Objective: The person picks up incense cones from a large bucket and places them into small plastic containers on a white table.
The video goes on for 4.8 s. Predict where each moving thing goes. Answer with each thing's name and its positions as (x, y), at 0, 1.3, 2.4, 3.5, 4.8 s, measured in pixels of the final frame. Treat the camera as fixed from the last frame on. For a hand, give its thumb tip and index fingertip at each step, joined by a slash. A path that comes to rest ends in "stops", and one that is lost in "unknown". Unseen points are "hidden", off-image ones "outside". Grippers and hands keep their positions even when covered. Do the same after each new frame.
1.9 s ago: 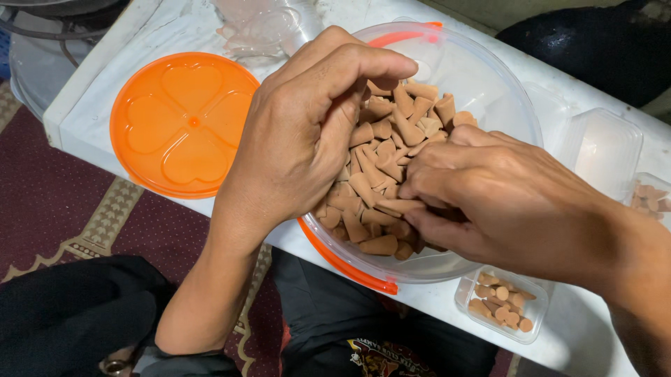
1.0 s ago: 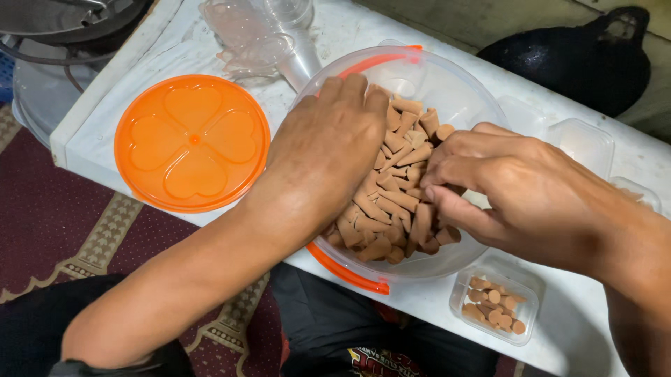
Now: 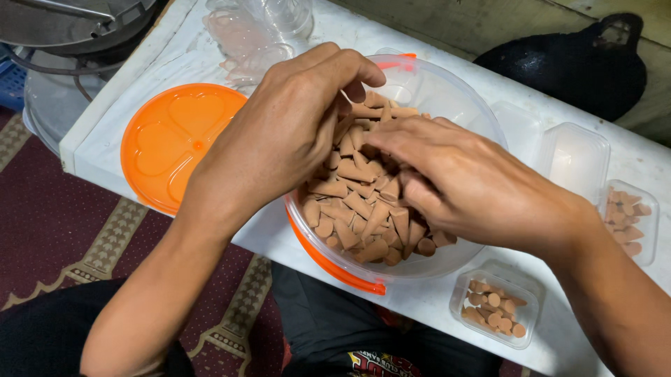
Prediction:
left hand: (341, 103)/(375, 89) (295, 91)/(348, 34) (340, 108)/(380, 72) (336, 148)/(356, 128) (369, 144)/(367, 144)
right hand: (411, 176)/(364, 143) (416, 174)/(398, 155) (429, 166)/(406, 147) (459, 197)/(440, 179) (441, 143)/(437, 148)

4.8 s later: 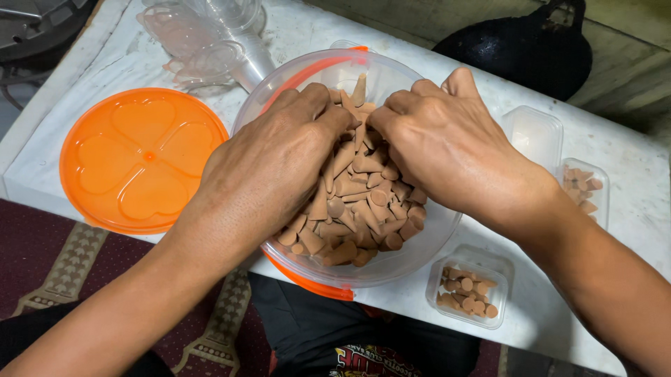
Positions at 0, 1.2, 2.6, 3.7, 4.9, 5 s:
left hand: (330, 147)/(329, 147) (442, 231)/(454, 224) (450, 264)/(459, 255) (467, 293)/(488, 277) (360, 162)/(366, 139) (354, 160)/(360, 143)
right hand: (406, 139)/(402, 144) (496, 244)/(496, 213) (464, 285)/(460, 280) (484, 294)/(484, 281) (425, 171)/(431, 190) (411, 190)/(434, 194)

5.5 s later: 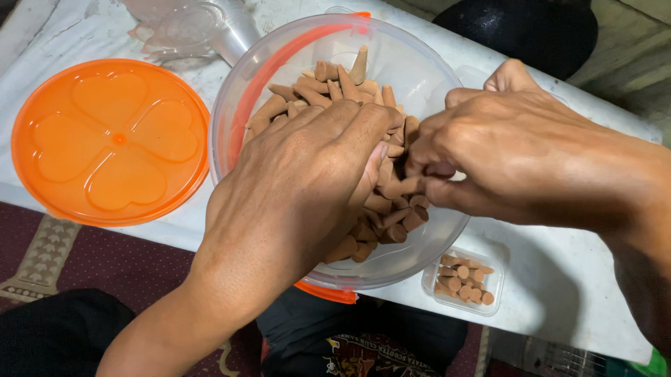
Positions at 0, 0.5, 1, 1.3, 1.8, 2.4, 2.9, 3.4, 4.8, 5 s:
brown incense cone: hidden hidden (461, 201) (523, 276) hidden hidden hidden hidden hidden hidden
left hand: (362, 160)/(374, 136) (364, 157)/(377, 122) (426, 165)/(441, 152) (519, 326)/(545, 321) (462, 260)/(471, 257) (456, 263)/(468, 257) (458, 263)/(468, 258) (468, 283)/(488, 276) (356, 159)/(376, 133) (360, 181)/(365, 146)
right hand: (426, 190)/(455, 193) (430, 179)/(433, 182) (473, 232)/(450, 200) (532, 287)/(533, 262) (467, 272)/(469, 261) (473, 273)/(461, 274) (476, 277)/(470, 269) (500, 287)/(490, 278) (399, 195)/(415, 184) (403, 206)/(403, 205)

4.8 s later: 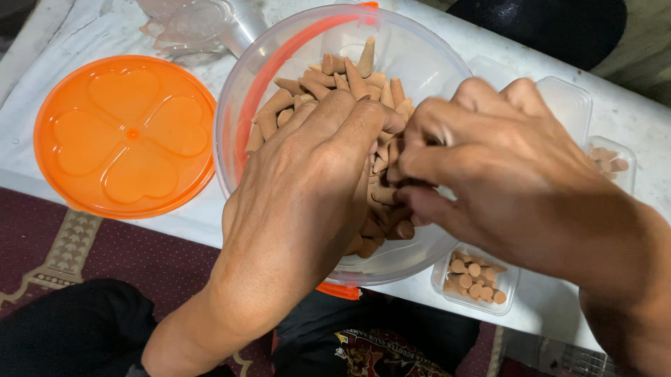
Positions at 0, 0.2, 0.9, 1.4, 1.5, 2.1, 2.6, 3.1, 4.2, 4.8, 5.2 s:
brown incense cone: hidden hidden hidden (505, 293) (506, 292) (531, 290) (523, 287) (500, 286) (494, 288) hidden hidden
left hand: (361, 160)/(383, 134) (366, 183)/(371, 147) (517, 317)/(534, 306) (468, 272)/(472, 271) (468, 271)/(469, 273) (477, 264)/(481, 254) (483, 263)/(488, 248) (467, 263)/(472, 247) (459, 266)/(470, 246) (459, 266)/(471, 246) (465, 271)/(479, 248)
right hand: (408, 198)/(425, 185) (413, 208)/(412, 206) (538, 283)/(538, 266) (512, 308)/(511, 288) (508, 311)/(522, 289) (532, 296)/(553, 299) (523, 294)/(542, 299) (499, 290)/(515, 291) (481, 300)/(483, 295) (472, 289)/(476, 275) (493, 290)/(499, 284)

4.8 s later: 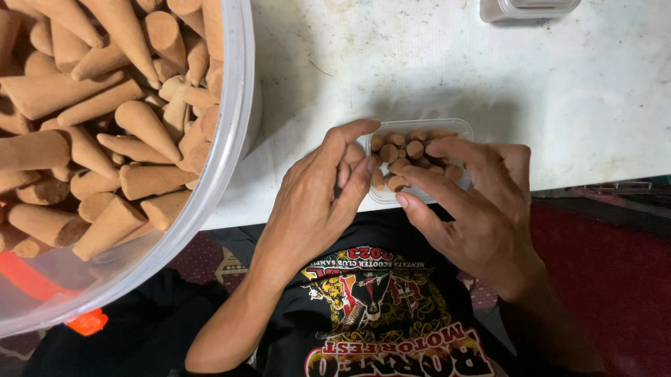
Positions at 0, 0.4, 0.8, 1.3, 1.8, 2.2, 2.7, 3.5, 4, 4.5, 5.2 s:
left hand: (367, 165)/(377, 130) (367, 174)/(375, 133) outside/(283, 317) unknown
right hand: (401, 185)/(399, 166) (420, 181)/(426, 170) (393, 195)/(391, 169) unknown

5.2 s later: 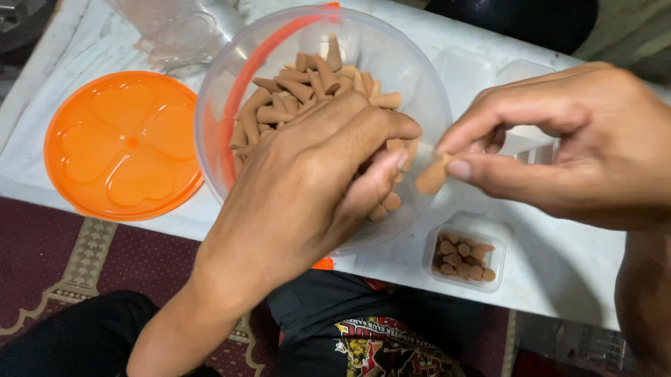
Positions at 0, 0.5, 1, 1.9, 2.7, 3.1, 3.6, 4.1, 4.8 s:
small clear plastic container: (464, 258) (464, 258) (464, 258) (464, 258) (472, 235) (470, 252) (479, 248) (490, 250) (493, 259)
brown incense cone: (433, 175) (503, 252) (467, 249) hidden hidden hidden hidden hidden hidden
left hand: (399, 152)/(405, 145) (483, 252)/(503, 238) (429, 227)/(438, 217) (427, 227)/(435, 217) (483, 231)/(468, 191) (472, 255)/(453, 221) (484, 251)/(463, 221) (468, 233)/(467, 215) (475, 236)/(476, 212)
right hand: (452, 168)/(443, 163) (519, 248)/(510, 241) (467, 259)/(465, 244) (451, 258)/(451, 247) (499, 241)/(509, 223) (504, 251)/(496, 235) (515, 249)/(501, 231) (525, 262)/(526, 248) (514, 276)/(518, 258)

